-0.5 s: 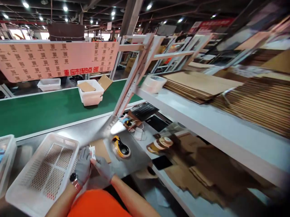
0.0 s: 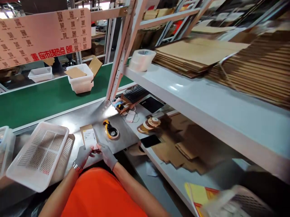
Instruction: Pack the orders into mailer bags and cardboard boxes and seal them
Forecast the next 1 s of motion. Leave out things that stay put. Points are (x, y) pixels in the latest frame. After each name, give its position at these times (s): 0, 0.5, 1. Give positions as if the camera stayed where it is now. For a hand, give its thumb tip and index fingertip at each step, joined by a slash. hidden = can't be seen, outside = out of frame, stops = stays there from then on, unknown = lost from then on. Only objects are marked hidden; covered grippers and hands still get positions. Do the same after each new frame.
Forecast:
white shipping label: (90, 139) (99, 144) (106, 148)
left hand: (95, 144)/(95, 144) (105, 149)/(103, 149) (112, 154)/(110, 153)

